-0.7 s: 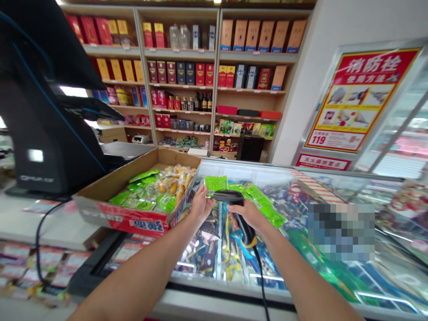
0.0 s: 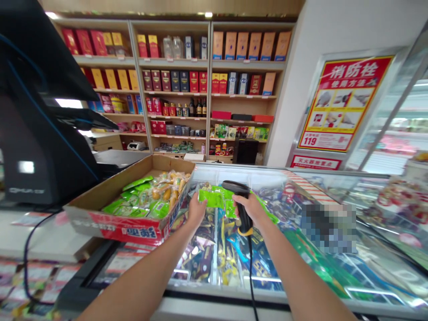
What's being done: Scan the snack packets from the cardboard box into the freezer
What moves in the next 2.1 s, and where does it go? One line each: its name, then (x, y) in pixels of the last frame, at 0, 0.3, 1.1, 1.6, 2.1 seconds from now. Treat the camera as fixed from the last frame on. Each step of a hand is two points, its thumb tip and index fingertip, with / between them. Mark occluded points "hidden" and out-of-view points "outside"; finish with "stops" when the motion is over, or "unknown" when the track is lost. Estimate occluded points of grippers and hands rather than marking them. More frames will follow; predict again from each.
green snack packet: hidden hidden (154, 205) (169, 164) (214, 194)
left hand: (208, 199)/(203, 192) (212, 204)/(209, 190) (162, 210)/(157, 204) (161, 161)/(161, 160) (216, 193)/(210, 185)

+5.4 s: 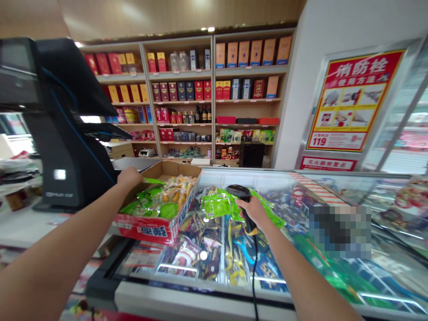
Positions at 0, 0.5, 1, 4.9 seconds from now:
black barcode scanner: (244, 203) (245, 202) (241, 206) (249, 195)
green snack packet: (152, 181) (177, 165) (214, 186) hidden
left hand: (145, 178)/(138, 175) (167, 169)/(164, 164) (209, 191)/(207, 190) unknown
right hand: (234, 201)/(240, 207) (235, 199)/(239, 205) (233, 204)/(236, 208) (240, 193)/(243, 201)

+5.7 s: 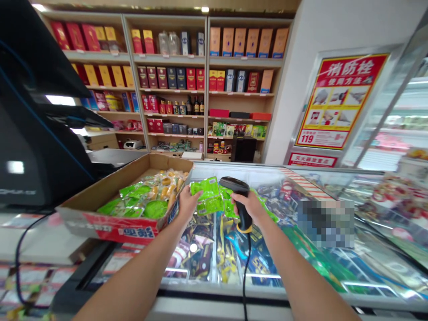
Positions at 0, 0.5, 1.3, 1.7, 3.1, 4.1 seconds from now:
black barcode scanner: (239, 199) (235, 202) (250, 189) (253, 189) (243, 194) (237, 200)
green snack packet: (204, 189) (204, 191) (216, 186) hidden hidden hidden
green snack packet: hidden hidden hidden hidden (140, 186) (203, 189)
left hand: (206, 192)/(196, 188) (206, 192)/(198, 189) (214, 186)/(210, 184) unknown
right hand: (230, 195)/(232, 202) (226, 200)/(230, 208) (245, 184)/(245, 188) (248, 182)/(248, 187) (234, 189)/(238, 197) (227, 197)/(231, 205)

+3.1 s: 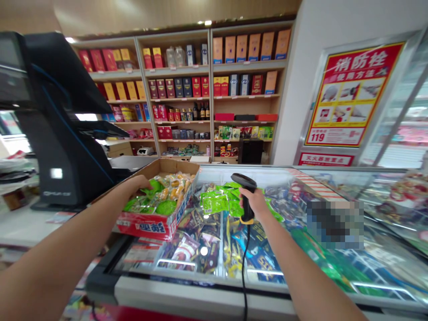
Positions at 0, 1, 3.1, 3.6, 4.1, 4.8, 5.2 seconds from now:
black barcode scanner: (246, 193) (240, 199) (244, 194) (244, 195) (243, 196) (245, 192) (238, 202)
green snack packet: (153, 187) (209, 189) hidden hidden hidden hidden hidden
green snack packet: hidden hidden (146, 194) (155, 179) (167, 161) (223, 196) (207, 187)
left hand: (156, 170)/(146, 174) (209, 189)/(204, 187) (163, 173)/(155, 177) unknown
right hand: (238, 188)/(241, 196) (230, 196)/(235, 204) (236, 189)/(239, 197) (235, 190)/(238, 197) (234, 191)/(237, 198) (235, 194)/(239, 190) (229, 203)/(232, 204)

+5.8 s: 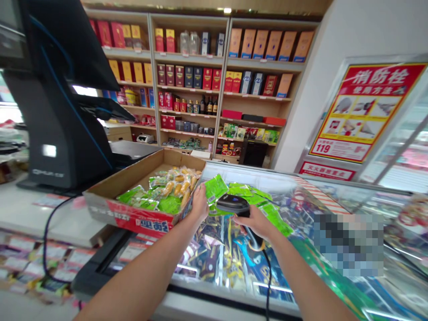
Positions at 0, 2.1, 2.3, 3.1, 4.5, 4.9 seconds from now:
black barcode scanner: (241, 214) (266, 194) (265, 195) (255, 201) (244, 213) (257, 201)
green snack packet: hidden hidden (151, 174) (219, 187) (201, 199) (212, 193)
right hand: (233, 220)/(236, 223) (259, 189)/(259, 193) (258, 190)/(258, 194) (248, 196)/(247, 199) (235, 211)/(236, 217) (249, 196)/(248, 199)

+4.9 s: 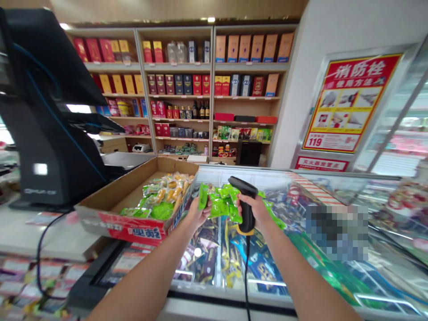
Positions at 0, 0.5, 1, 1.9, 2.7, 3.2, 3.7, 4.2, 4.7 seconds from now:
black barcode scanner: (245, 200) (255, 193) (249, 196) (245, 198) (235, 223) (224, 230) (225, 232) (263, 219) (286, 229)
green snack packet: (203, 196) (217, 207) (212, 209) hidden hidden hidden hidden hidden hidden
green snack packet: hidden hidden hidden hidden (207, 195) (209, 195) (211, 195) (236, 200) (245, 197)
left hand: (211, 193)/(208, 198) (211, 197)/(207, 194) (183, 189)/(179, 190) unknown
right hand: (238, 195)/(238, 198) (248, 187)/(249, 191) (242, 190)/(243, 196) (237, 194)/(240, 199) (227, 221)/(227, 222) (216, 229)/(220, 236) (216, 229)/(221, 237) (254, 211)/(256, 222) (276, 221)/(281, 232)

